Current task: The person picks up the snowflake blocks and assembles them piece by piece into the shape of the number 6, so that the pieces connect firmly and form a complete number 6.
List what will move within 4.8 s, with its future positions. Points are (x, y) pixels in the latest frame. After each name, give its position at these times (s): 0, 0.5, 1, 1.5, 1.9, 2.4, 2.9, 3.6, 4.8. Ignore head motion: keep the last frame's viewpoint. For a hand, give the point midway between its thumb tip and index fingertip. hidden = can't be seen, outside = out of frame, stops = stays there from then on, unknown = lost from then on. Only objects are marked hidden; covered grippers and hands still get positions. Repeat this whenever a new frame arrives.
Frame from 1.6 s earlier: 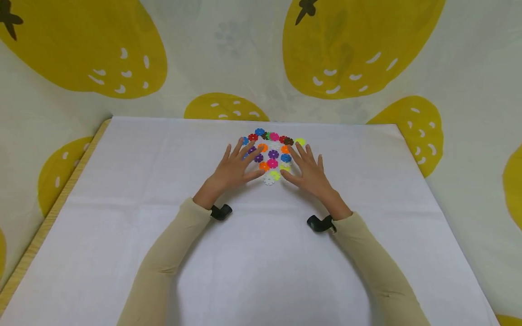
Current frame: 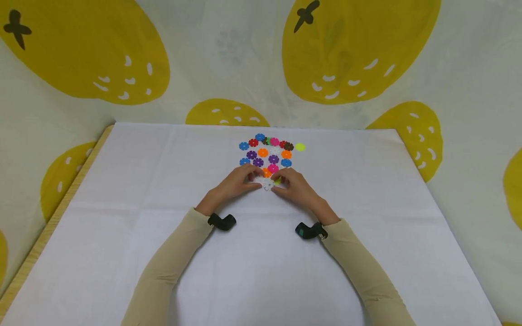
white snowflake block: (268, 184) (268, 181) (271, 175) (272, 174) (269, 178) (267, 181) stops
right hand: (277, 185) (278, 182) (280, 172) (279, 170) (277, 173) stops

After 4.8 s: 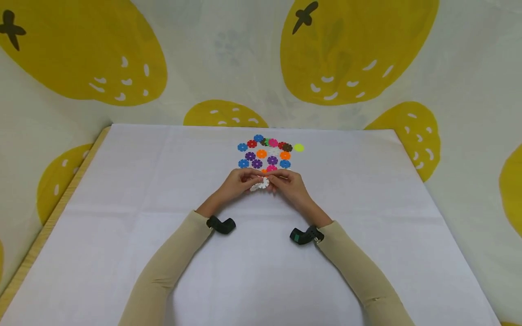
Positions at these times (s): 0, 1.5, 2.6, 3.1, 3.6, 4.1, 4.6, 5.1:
white snowflake block: (254, 187) (257, 191) (253, 190) (254, 191) (259, 193) stops
right hand: (273, 176) (279, 178) (277, 179) (276, 182) (277, 180) (281, 177) (293, 183) (294, 183)

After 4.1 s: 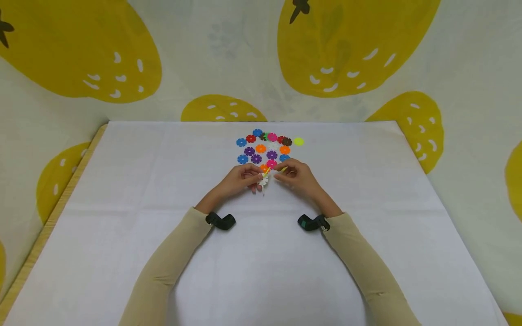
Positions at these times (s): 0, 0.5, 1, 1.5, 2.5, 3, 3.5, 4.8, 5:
white snowflake block: (263, 190) (262, 190) (262, 190) (262, 189) (260, 191) (260, 191) (255, 199) stops
white snowflake block: (264, 180) (263, 179) (263, 179) (263, 178) (264, 181) (264, 181) (256, 190) stops
yellow snowflake block: (268, 172) (267, 172) (267, 172) (267, 172) (270, 176) (269, 177) (261, 183) stops
white snowflake block: hidden (288, 178) (288, 178) (285, 179) (277, 172) (274, 173) (269, 177) (264, 173) (265, 173)
right hand: (281, 173) (293, 179) (294, 179) (291, 175) (286, 169) (283, 169) (277, 172) (290, 168) (291, 165)

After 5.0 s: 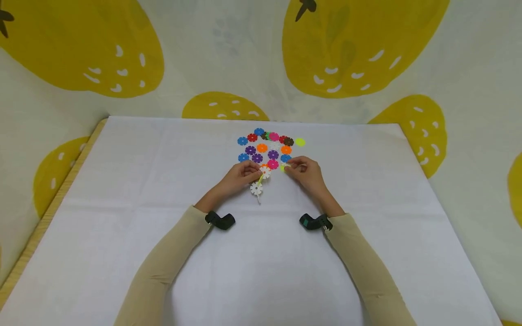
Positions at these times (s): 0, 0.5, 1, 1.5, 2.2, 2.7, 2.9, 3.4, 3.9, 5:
blue snowflake block: (285, 158) (285, 158) (283, 163) (284, 160) (274, 171) (270, 175) (270, 176) (270, 173) stops
right hand: (292, 165) (292, 158) (292, 161) (292, 157) (282, 170) (279, 174) (279, 175) (279, 172) (288, 166) (289, 162)

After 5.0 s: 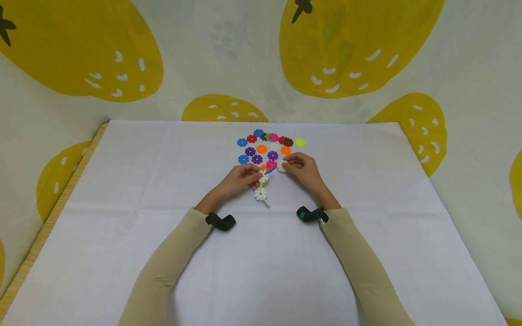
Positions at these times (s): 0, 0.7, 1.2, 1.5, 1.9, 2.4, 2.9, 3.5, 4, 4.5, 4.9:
white snowflake block: (266, 204) (267, 204) (267, 204) (266, 205) (267, 211) (267, 213) stops
white snowflake block: (260, 194) (260, 194) (260, 194) (259, 196) (258, 205) (258, 207) (258, 208) stops
yellow snowflake block: (262, 185) (262, 185) (261, 185) (259, 188) (257, 196) (257, 198) (257, 199) (257, 199) (257, 198) (259, 201) (258, 203)
white snowflake block: (264, 177) (264, 177) (263, 178) (260, 180) (256, 187) (255, 189) (254, 190) (256, 189) (256, 189) (255, 192) (254, 194)
blue snowflake block: (269, 170) (270, 172) (268, 172) (265, 173) (261, 181) (261, 181) (260, 183) stops
white snowflake block: (281, 167) (276, 167) (274, 168) (272, 168) (267, 173) (267, 175) stops
yellow snowflake block: hidden hidden hidden hidden hidden hidden (286, 166) (283, 169) (275, 169) (272, 175) (271, 175)
right hand: (289, 162) (284, 163) (281, 164) (280, 165) (276, 171) (279, 168) (289, 165) (287, 167) (282, 170) (280, 175) (278, 176)

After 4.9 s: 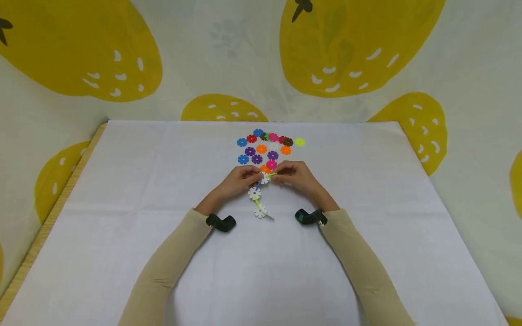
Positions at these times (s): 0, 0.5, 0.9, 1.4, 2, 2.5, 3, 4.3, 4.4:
white snowflake block: (270, 216) (274, 212) (275, 213) (274, 212) (275, 212) (275, 213) (275, 212) (281, 217) (282, 216)
white snowflake block: (260, 211) (264, 208) (265, 209) (265, 209) (265, 209) (265, 209) (265, 210) (271, 219) (271, 218)
yellow snowflake block: (258, 203) (260, 200) (260, 202) (260, 202) (261, 202) (261, 202) (260, 203) (263, 214) (263, 213)
white snowflake block: (254, 194) (256, 191) (255, 193) (255, 194) (256, 194) (256, 194) (256, 195) (256, 208) (256, 208)
blue snowflake block: (259, 186) (259, 182) (258, 185) (258, 186) (258, 185) (258, 186) (258, 186) (255, 199) (255, 199)
white snowflake block: (265, 178) (263, 174) (262, 177) (262, 177) (263, 178) (262, 177) (262, 178) (254, 189) (254, 189)
yellow snowflake block: (271, 175) (268, 169) (269, 173) (269, 173) (268, 173) (269, 174) (269, 175) (260, 182) (260, 182)
pink snowflake block: (272, 165) (272, 165) (272, 164) (274, 169) (279, 169) (277, 170) (276, 171) (266, 177) (265, 177)
right hand: (278, 176) (278, 167) (277, 165) (279, 168) (286, 163) (283, 164) (282, 166) (273, 169) (272, 168)

